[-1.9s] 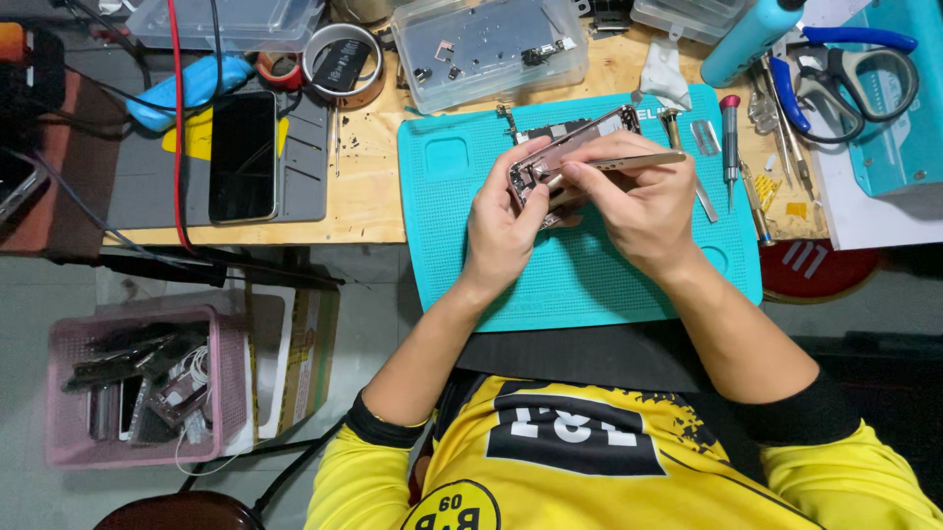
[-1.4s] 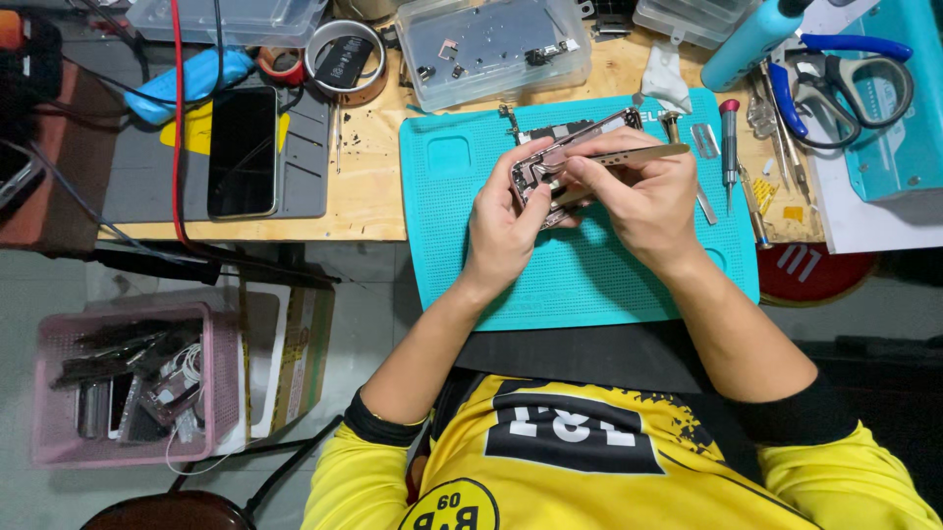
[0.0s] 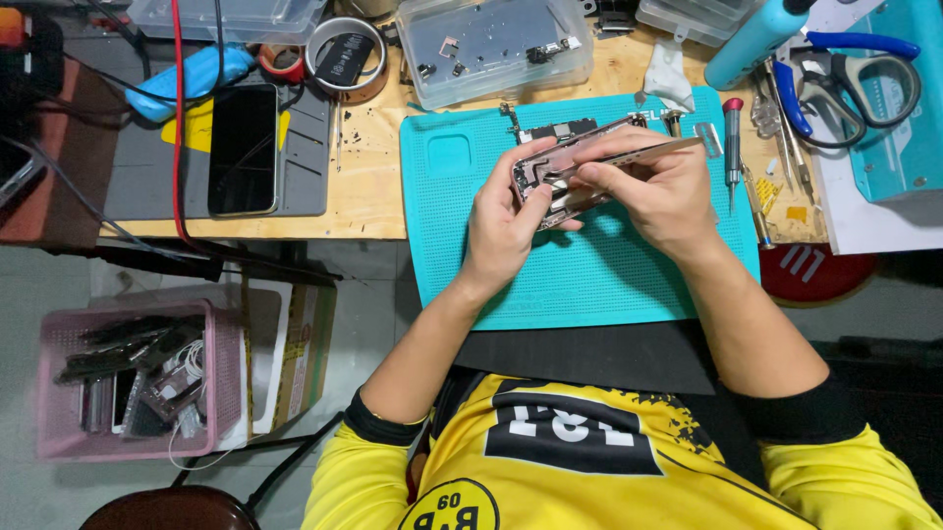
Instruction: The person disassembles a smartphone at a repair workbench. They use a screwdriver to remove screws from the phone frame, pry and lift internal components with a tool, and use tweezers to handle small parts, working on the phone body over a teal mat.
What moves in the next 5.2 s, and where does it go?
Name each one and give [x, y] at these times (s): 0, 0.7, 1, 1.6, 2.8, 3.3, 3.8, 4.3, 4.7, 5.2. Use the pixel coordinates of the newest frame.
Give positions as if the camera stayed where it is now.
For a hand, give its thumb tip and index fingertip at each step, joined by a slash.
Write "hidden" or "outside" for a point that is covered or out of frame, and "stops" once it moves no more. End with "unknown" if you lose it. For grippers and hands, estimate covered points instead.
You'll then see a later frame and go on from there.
rose-gold phone frame: [578, 169] [580, 172] [581, 173] [590, 179] [586, 183] [586, 181] [585, 178] [588, 179] stops
left hand: [548, 188]/[553, 141] [550, 188]/[556, 143] [550, 189]/[558, 144] [562, 198]/[567, 146] [561, 203]/[566, 147] [559, 202]/[565, 147] [559, 201]/[563, 145] [542, 200]/[563, 143] [534, 198]/[565, 145] [536, 205]/[568, 151]
right hand: [587, 169]/[581, 160] [595, 150]/[590, 147] [590, 157]/[584, 153] [589, 172]/[580, 163] stops

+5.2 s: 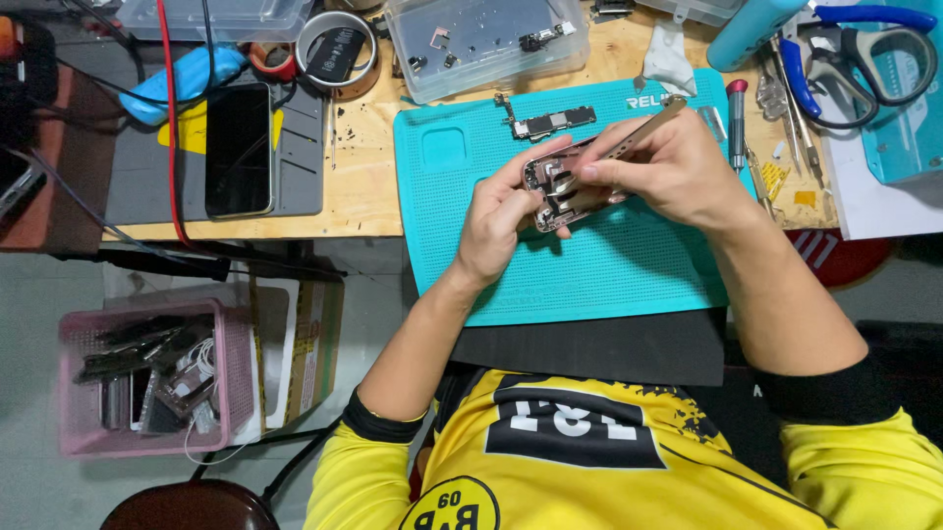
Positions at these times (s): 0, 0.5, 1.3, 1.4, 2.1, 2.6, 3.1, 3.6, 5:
rose-gold phone frame: [589, 175] [590, 177] [590, 176] [589, 176] [592, 179] [591, 179] [592, 181] [590, 177] [564, 201]
curved metal tweezers: [622, 147] [622, 144] [623, 144] [623, 144] [622, 144] [622, 149] [624, 144] [629, 145] [658, 160]
left hand: [536, 197]/[567, 140] [536, 197]/[568, 141] [535, 196]/[567, 139] [535, 194]/[567, 140] [550, 183]/[571, 144] [548, 180]/[568, 145] [551, 183]/[574, 147] [546, 179]/[568, 140] [561, 121]/[568, 131]
right hand: [588, 167]/[581, 168] [591, 166]/[584, 165] [590, 166]/[582, 163] [591, 166]/[583, 164] [589, 165]/[582, 167] [591, 175]/[584, 169] [592, 171]/[585, 169] [597, 171]/[586, 160] [614, 151]/[615, 134]

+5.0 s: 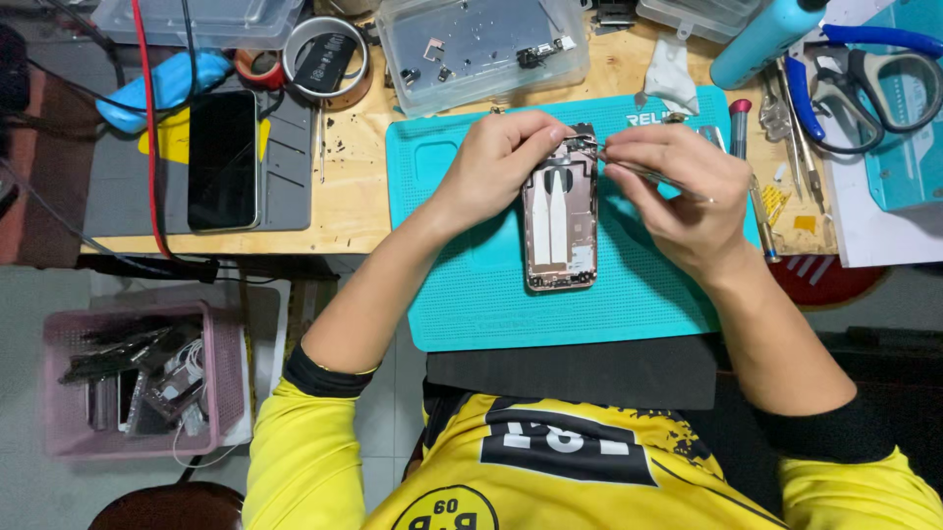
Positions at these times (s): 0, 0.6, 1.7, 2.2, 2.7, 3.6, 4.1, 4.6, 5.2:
rose-gold phone frame: [560, 213] [552, 222] [550, 228] [549, 228] [565, 178] [495, 149] [575, 198] [561, 185] [574, 193]
curved metal tweezers: [657, 178] [636, 198] [629, 211] [635, 214] [677, 159] [672, 198] [681, 192] stops
left hand: [559, 132]/[566, 142] [555, 137]/[567, 150] [554, 141]/[565, 155] [553, 146]/[566, 155] [502, 118]/[527, 99] [424, 172]/[427, 126] [509, 202]/[525, 157] [500, 189]/[509, 143] [530, 242]/[514, 151]
right hand: [612, 166]/[614, 150] [591, 181]/[597, 162] [590, 188]/[595, 172] [594, 190]/[600, 177] [652, 179]/[676, 171] [660, 144]/[666, 138] [732, 130]/[739, 126] [696, 139]/[702, 135] [791, 143]/[789, 135]

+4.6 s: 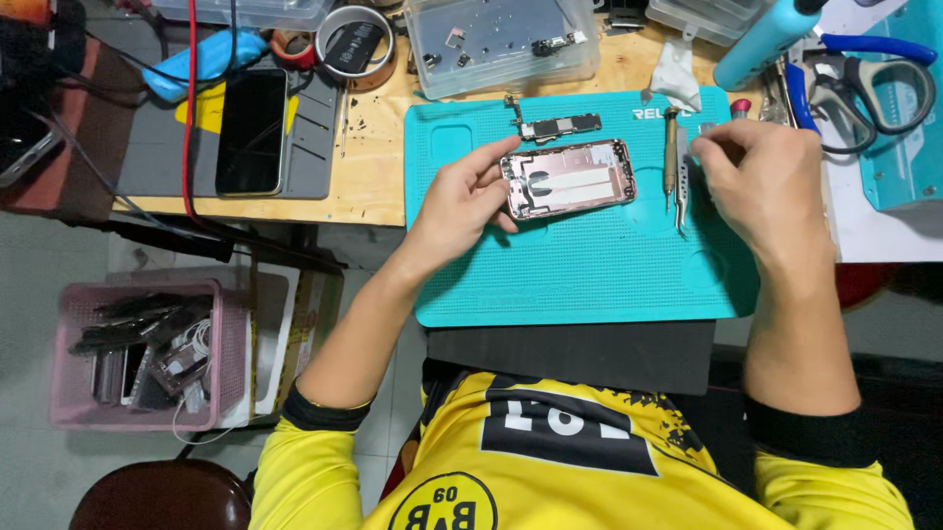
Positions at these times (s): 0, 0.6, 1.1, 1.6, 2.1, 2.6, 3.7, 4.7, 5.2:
rose-gold phone frame: [567, 180] [579, 185] [589, 183] stops
gold screwdriver with blue ring: [757, 210] [757, 210] [755, 180] [778, 172] [713, 151] [619, 126] [556, 130] stops
left hand: [509, 181]/[520, 139] [535, 232]/[524, 145] [545, 227]/[535, 149] [544, 224]/[534, 147] [547, 225]/[539, 145] [560, 233]/[553, 152] [566, 231]/[550, 166] [538, 186]/[543, 161] [515, 169]/[530, 146]
right hand: [700, 143]/[706, 140] [792, 153]/[791, 145] [741, 186]/[752, 171] [762, 170]/[767, 166] [706, 122]/[690, 105] [602, 153]/[590, 145] [565, 171]/[579, 92] [571, 153]/[554, 110] [564, 152]/[549, 108]

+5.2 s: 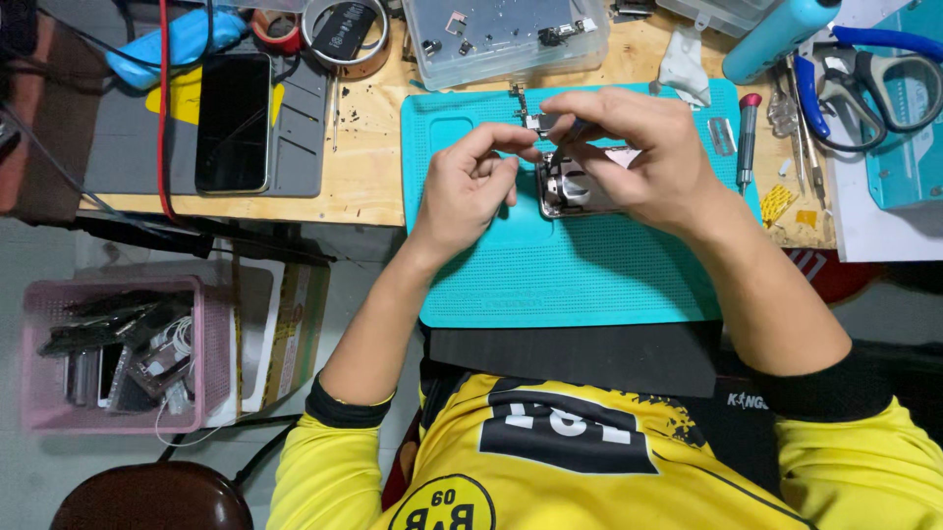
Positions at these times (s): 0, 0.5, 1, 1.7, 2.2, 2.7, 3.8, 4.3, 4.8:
gold screwdriver with blue ring: [572, 132] [562, 130] [569, 128] [571, 128] [567, 127] [588, 113] [628, 76] [648, 57] [589, 38]
left hand: [514, 163]/[530, 139] [507, 163]/[530, 147] [510, 162]/[531, 148] [514, 161]/[532, 149] [512, 157]/[531, 148] [512, 157]/[529, 146] [522, 165]/[528, 150] [531, 180]/[533, 161] [525, 188]/[537, 163]
right hand: [567, 147]/[554, 101] [563, 159]/[547, 92] [553, 159]/[550, 76] [557, 160]/[559, 80] [560, 154]/[561, 75] [573, 152]/[595, 52] unknown

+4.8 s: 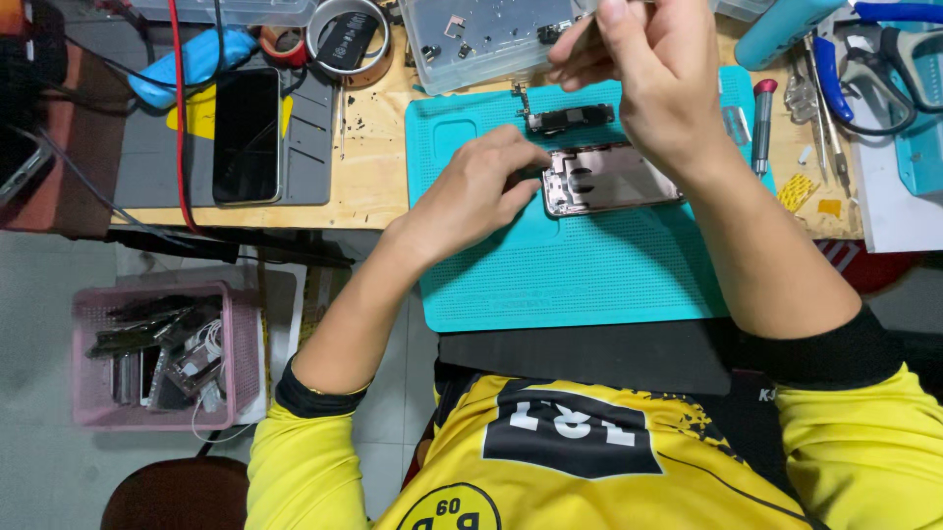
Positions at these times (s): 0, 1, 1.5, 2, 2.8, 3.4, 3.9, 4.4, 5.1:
rose-gold phone frame: [610, 180] [600, 181] [601, 178] [604, 179] [602, 179] [621, 175] [555, 153] [561, 133] [569, 127]
curved metal tweezers: [698, 156] [698, 156] [698, 156] [698, 156] [698, 156] [698, 156] [714, 182] [744, 132] [689, 175]
gold screwdriver with blue ring: [592, 32] [614, 116] [614, 118] [613, 116] [620, 112] [730, 109] [715, 116] stops
left hand: [534, 186]/[545, 161] [532, 181]/[535, 163] [536, 172]/[535, 155] [544, 176]/[529, 159] [491, 35]/[478, 28] [574, 226]/[572, 145] [522, 185]/[515, 93] [501, 123]/[512, 79] [563, 106]/[561, 79]
right hand: [610, 5]/[592, 31] [594, 102]/[592, 114] [594, 104]/[595, 118] [590, 103]/[594, 115] [613, 102]/[611, 111] [716, 133]/[732, 136] [691, 152]/[706, 141] [697, 134]/[708, 108] [677, 169]/[683, 151]

